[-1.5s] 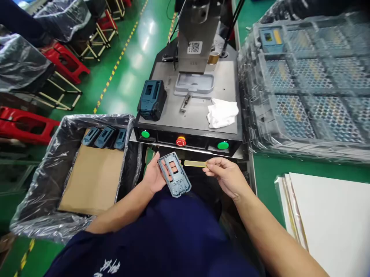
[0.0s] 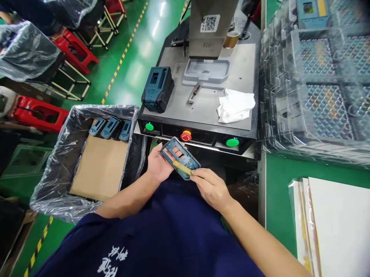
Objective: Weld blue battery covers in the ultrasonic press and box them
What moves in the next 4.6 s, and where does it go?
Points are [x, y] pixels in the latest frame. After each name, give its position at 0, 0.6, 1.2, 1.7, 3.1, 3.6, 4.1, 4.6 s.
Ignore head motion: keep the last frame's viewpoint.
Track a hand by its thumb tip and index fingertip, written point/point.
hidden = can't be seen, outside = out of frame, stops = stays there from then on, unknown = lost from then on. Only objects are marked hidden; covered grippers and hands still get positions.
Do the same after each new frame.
blue battery cover: [181, 158] [190, 167] [197, 160] [199, 161] [202, 130] [209, 69] [205, 69] [201, 69]
yellow strip: [183, 168] [191, 165] [193, 168] [192, 170] [197, 134] [204, 74] [200, 73] [197, 73]
left hand: [164, 143]/[180, 140] [177, 154]/[184, 149] [183, 166]/[187, 156] [188, 174]/[190, 160] [170, 156]/[178, 153] [150, 158]/[159, 155] [149, 154]/[159, 155] [154, 155]/[163, 156]
right hand: [195, 180]/[187, 179] [201, 170]/[202, 171] [205, 170]/[208, 171] [202, 171]/[205, 171] [209, 145]/[211, 121] [212, 79]/[218, 63] unknown

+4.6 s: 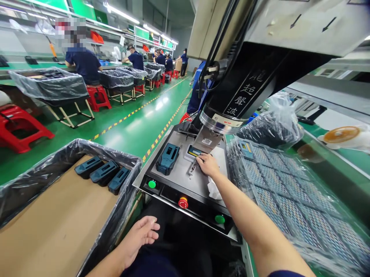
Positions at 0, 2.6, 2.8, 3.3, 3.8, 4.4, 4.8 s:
blue battery cover: [197, 154] hidden [200, 154] [199, 153] [203, 160] [182, 229] [182, 239]
yellow strip: [194, 155] hidden hidden [196, 154] [191, 177] [180, 225] [182, 233]
left hand: [154, 217]/[157, 220] [152, 248]/[152, 220] [150, 248]/[150, 221] [151, 248]/[150, 222] [153, 234]/[153, 219] [179, 223]/[175, 222] [178, 222]/[173, 227]

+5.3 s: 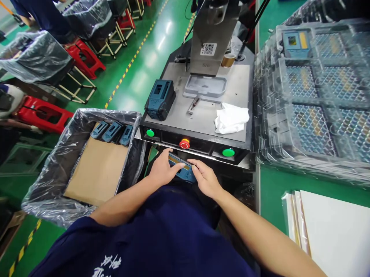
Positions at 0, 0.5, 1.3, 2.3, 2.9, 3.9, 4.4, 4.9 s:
blue battery cover: [183, 168] [183, 165] [182, 164] [183, 165] [182, 167] [298, 73] [302, 66] [302, 78]
yellow strip: [180, 163] hidden hidden hidden hidden [315, 65] [319, 60] hidden
left hand: [182, 163]/[173, 150] [182, 166]/[174, 155] [176, 166]/[171, 158] [182, 168]/[181, 168] [180, 171]/[180, 171] [172, 158]/[172, 156] [161, 156]/[160, 154] [157, 154]/[158, 154]
right hand: [193, 166]/[186, 160] [190, 170]/[186, 163] [192, 168]/[195, 155] [186, 176]/[190, 156] [199, 159]/[190, 159] [279, 97]/[320, 63] [294, 79]/[318, 73] [276, 87]/[280, 78]

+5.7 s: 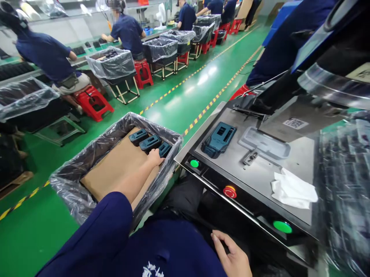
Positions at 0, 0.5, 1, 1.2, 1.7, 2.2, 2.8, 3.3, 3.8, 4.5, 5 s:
blue battery cover: [164, 150] [164, 153] [191, 198] [207, 214] [211, 215] [228, 225] [232, 228] [233, 227] [235, 227] [236, 218] [277, 153]
yellow strip: hidden hidden hidden hidden hidden [249, 224] [246, 223] [238, 221] [232, 218] [230, 213] [270, 155]
left hand: [163, 153]/[160, 150] [168, 154]/[160, 150] [197, 199]/[197, 190] [214, 209]/[213, 206] [213, 200]/[216, 202] [222, 198]/[233, 211] [221, 199]/[235, 214] [218, 198]/[234, 214] [220, 201]/[237, 215] [221, 197]/[236, 203] [194, 185]/[207, 192]
right hand: [216, 236]/[212, 234] [226, 245]/[219, 242] outside outside unknown

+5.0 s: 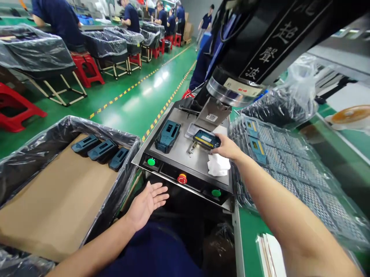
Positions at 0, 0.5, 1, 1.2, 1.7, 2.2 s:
blue battery cover: [207, 140] [202, 134] [199, 133] [198, 132] [202, 133] [202, 133]
yellow strip: [203, 142] [198, 135] [196, 134] [195, 133] [200, 134] [200, 134]
left hand: [150, 182]/[162, 184] [142, 182]/[153, 185] [149, 183]/[158, 188] [152, 183]/[159, 188] [158, 181]/[156, 171] [163, 180]/[160, 170]
right hand: [212, 151]/[213, 135] [204, 139]/[205, 134] [200, 136]/[199, 135] [196, 136]/[197, 136] [202, 179]/[205, 188] [211, 188]/[211, 196]

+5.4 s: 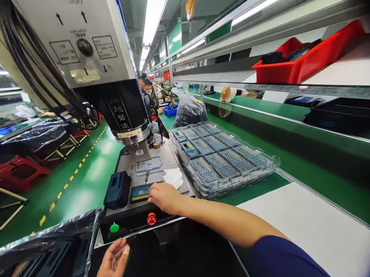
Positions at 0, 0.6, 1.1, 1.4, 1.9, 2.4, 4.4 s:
blue battery cover: [143, 192] [157, 258] [159, 256] [162, 247] [159, 252] [159, 249] [190, 134]
yellow strip: [141, 198] [150, 227] [158, 254] [156, 250] [154, 244] [156, 242] [188, 135]
right hand: [148, 200]/[152, 198] [163, 252]/[162, 245] [164, 246]/[163, 243] [162, 232]/[157, 235] [160, 230]/[160, 235] [161, 231]/[159, 234] [187, 139]/[192, 138]

